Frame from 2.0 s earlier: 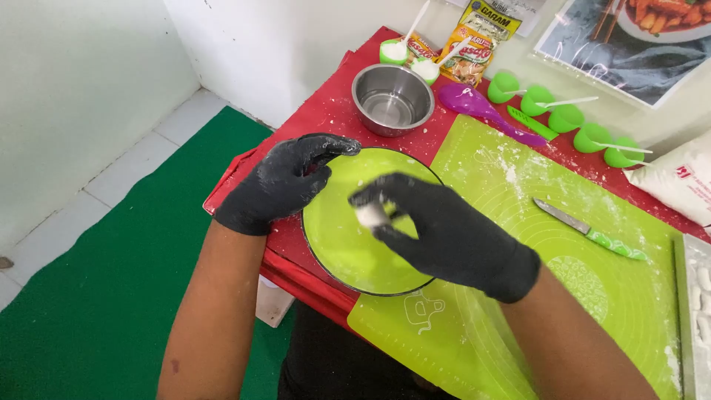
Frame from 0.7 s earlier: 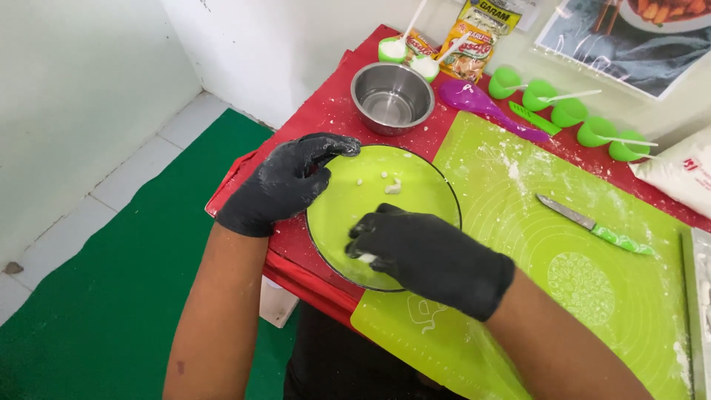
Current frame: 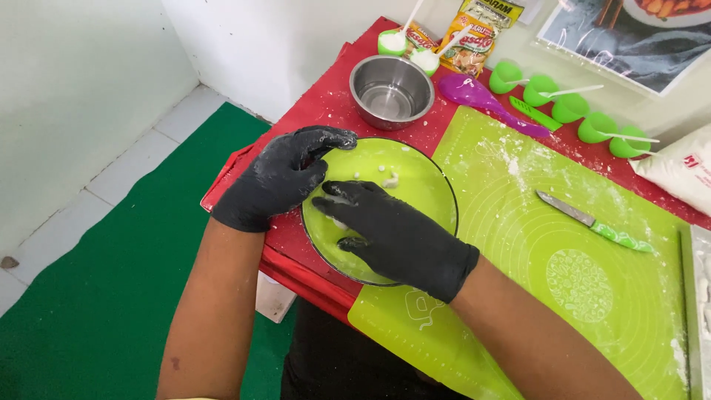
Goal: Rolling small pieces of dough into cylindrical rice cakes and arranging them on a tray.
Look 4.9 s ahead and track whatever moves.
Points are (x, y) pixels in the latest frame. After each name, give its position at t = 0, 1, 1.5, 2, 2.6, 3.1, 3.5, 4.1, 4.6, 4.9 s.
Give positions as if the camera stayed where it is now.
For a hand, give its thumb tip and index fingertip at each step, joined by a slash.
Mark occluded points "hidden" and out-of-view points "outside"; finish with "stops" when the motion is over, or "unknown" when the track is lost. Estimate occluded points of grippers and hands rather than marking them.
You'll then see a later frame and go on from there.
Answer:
large lump of white dough: (341, 222) (381, 193) (358, 228) (354, 225) (393, 258) (354, 222) (357, 235) (354, 210) (367, 254) (366, 204)
right hand: (339, 239)/(314, 205) (372, 207)/(363, 177) (370, 235)/(340, 220) (361, 237)/(340, 218) (383, 262)/(368, 252) (367, 215)/(350, 187) (352, 240)/(332, 224) (359, 220)/(353, 189) (373, 263)/(344, 249) (349, 235)/(353, 184)

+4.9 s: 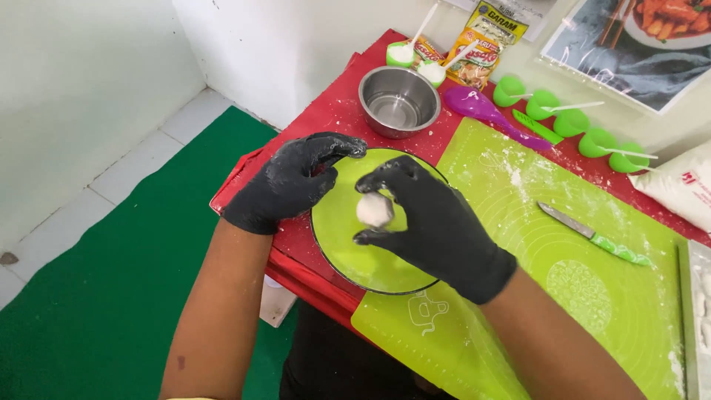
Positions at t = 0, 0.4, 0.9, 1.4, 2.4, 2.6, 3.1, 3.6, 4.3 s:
large lump of white dough: (374, 209) (358, 218) (380, 217) (357, 209) (346, 218) (359, 217) stops
right hand: (357, 238)/(363, 189) (361, 248)/(340, 199) (372, 232)/(366, 208) (357, 245)/(331, 212) (360, 232)/(332, 213) (369, 224)/(360, 209) (374, 232)/(359, 193) (369, 220)/(361, 206) (381, 220)/(365, 201)

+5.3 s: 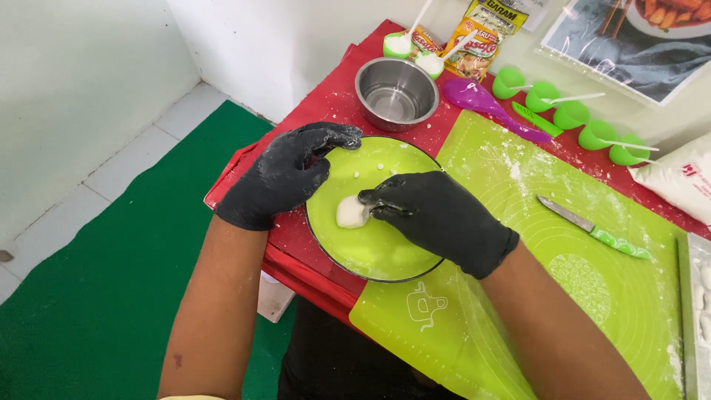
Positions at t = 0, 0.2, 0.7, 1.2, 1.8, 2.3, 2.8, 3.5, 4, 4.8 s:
small piece of white dough: hidden hidden hidden hidden hidden (390, 185) (423, 169) (628, 240) (643, 268) (644, 273)
left hand: (329, 165)/(354, 142) (330, 164)/(355, 140) (329, 166)/(357, 144) (329, 165)/(355, 144) (328, 164)/(355, 141) (326, 162)/(351, 137) (323, 130)/(336, 113) (674, 268)/(688, 214) (631, 260)/(634, 239) (620, 257)/(617, 244)
right hand: (372, 209)/(362, 199) (368, 200)/(364, 186) (372, 201)/(366, 204) (381, 207)/(365, 192) (382, 205)/(382, 197) (391, 187)/(387, 190) (417, 166)/(409, 176) (639, 249)/(627, 226) (639, 266)/(679, 250) (649, 276)/(691, 254)

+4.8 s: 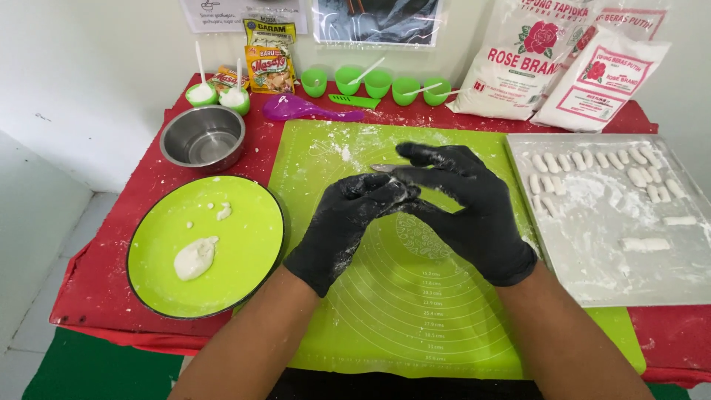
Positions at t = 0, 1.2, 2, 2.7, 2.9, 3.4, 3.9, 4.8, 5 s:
small piece of white dough: (407, 196) (405, 192) (406, 183) (406, 182) (403, 179) (407, 192) (408, 184) (402, 188) (402, 191)
right hand: (395, 199)/(397, 169) (400, 192)/(402, 172) (400, 187)/(399, 162) (403, 195)/(410, 169) (404, 192)/(407, 175) (402, 198)/(401, 172) (405, 191)/(411, 167) (403, 195)/(400, 174) (403, 197)/(397, 170)

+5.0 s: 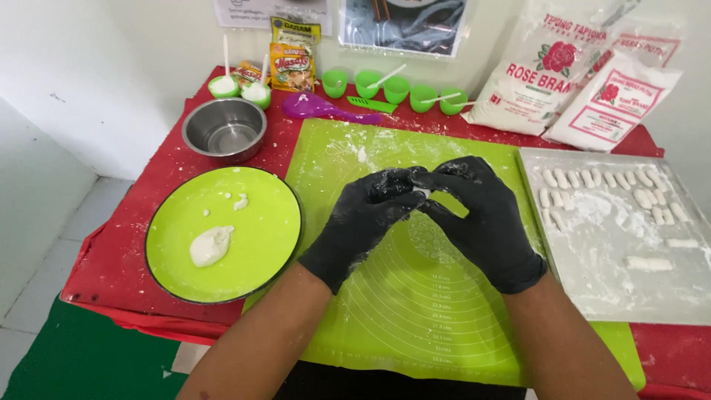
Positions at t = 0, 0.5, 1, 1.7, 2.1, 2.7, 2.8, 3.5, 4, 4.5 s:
green plate with black rim: (223, 234) (223, 234) (223, 234) (216, 236) (166, 241) stops
small piece of white dough: (421, 192) (431, 197) hidden hidden hidden (417, 179) (426, 179) (438, 176) (447, 174) (278, 121)
left hand: (425, 199)/(419, 173) (426, 196)/(423, 167) (429, 208)/(422, 177) (398, 167)/(412, 154) (393, 159)/(401, 142) (403, 174)/(406, 165) (414, 179)/(422, 168) (420, 187)/(422, 166) (411, 170)/(421, 160) (413, 164)/(423, 166)
right hand: (422, 198)/(419, 172) (417, 201)/(428, 177) (412, 193)/(403, 163) (256, 207)/(275, 194) (231, 176)/(237, 147) (416, 179)/(417, 172) (421, 175)/(427, 167) (420, 187)/(420, 172) (446, 170)/(436, 164) (277, 138)/(266, 113)

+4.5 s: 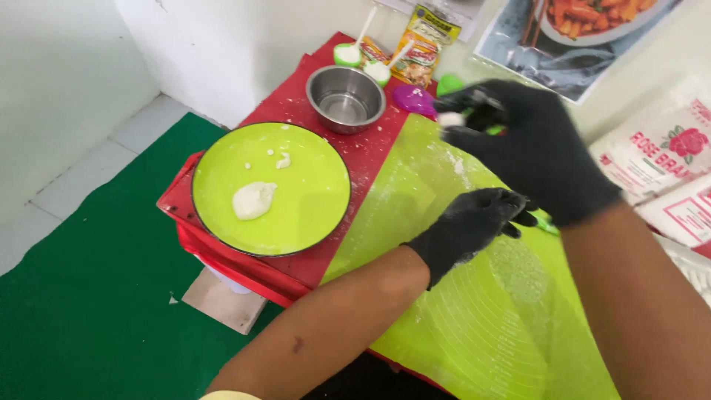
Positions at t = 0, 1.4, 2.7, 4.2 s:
small piece of white dough: (450, 120) (350, 97) (554, 197) (559, 215)
left hand: (522, 199)/(530, 203) (504, 209)/(504, 206) (520, 177)/(528, 189) (543, 211)/(539, 199)
right hand: (441, 136)/(441, 107) (351, 94)/(348, 80) (536, 204)/(552, 179) (551, 229)/(580, 209)

